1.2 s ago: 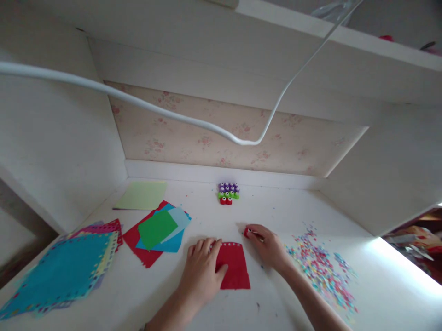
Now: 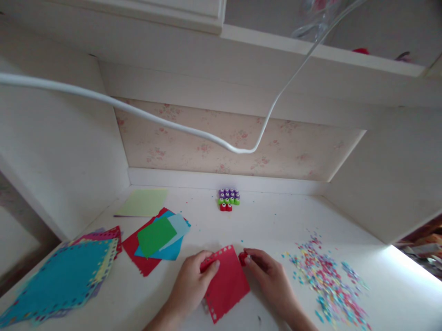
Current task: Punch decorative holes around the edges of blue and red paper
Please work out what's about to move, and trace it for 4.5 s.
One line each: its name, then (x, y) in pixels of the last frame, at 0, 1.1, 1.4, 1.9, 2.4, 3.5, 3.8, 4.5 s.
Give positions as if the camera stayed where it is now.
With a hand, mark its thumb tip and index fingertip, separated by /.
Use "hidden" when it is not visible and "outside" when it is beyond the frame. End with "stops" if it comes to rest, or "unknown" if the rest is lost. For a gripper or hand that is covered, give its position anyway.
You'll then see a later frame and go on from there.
red paper square with punched edges: (224, 282) (216, 249) (219, 250) (217, 249) (219, 254) (217, 268) stops
small red craft punch: (244, 258) (238, 269) (239, 269) (238, 269) (238, 276) (234, 281) stops
left hand: (219, 260)/(220, 261) (214, 249)/(206, 242) (215, 250)/(207, 242) (220, 257)/(210, 245) (223, 265)/(213, 245) (224, 289)/(226, 276) stops
right hand: (246, 257)/(242, 254) (237, 271)/(237, 269) (238, 272)/(237, 269) (237, 274)/(237, 270) (235, 275)/(235, 272) (236, 273)/(233, 281) (238, 268)/(234, 278) (232, 266)/(226, 259)

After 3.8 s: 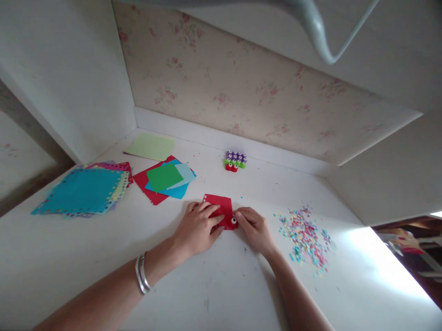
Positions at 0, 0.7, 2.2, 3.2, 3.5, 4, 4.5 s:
small red craft punch: (232, 222) (231, 222) (238, 222) (270, 205) stops
small red craft punch: (234, 168) (234, 168) (234, 168) (234, 168) (234, 168) (234, 168) (236, 182)
left hand: (223, 227)/(226, 219) (222, 226)/(226, 220) (218, 223)/(222, 216) (216, 222)/(222, 218) (215, 222)/(222, 218) (215, 219)/(222, 212) (208, 213)/(211, 196)
right hand: (237, 214)/(231, 220) (232, 212)/(226, 206) (239, 221)/(235, 217) (274, 206)/(267, 201) (275, 206)/(267, 200) (247, 183)/(242, 174) (236, 182)/(232, 180)

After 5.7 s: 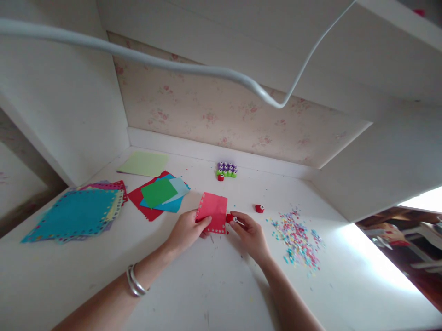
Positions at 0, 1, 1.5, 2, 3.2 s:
red paper square with punched edges: (212, 213) (213, 217) (213, 224) stops
small red craft punch: (231, 219) (226, 224) (225, 229) stops
left hand: (214, 217)/(212, 219) (213, 220)/(211, 222) (212, 227)/(212, 210) (214, 235)/(215, 223) (215, 235)/(216, 224)
right hand: (231, 221)/(230, 214) (226, 227)/(224, 220) (228, 218)/(224, 219) (226, 221)/(221, 221) (223, 222)/(219, 219)

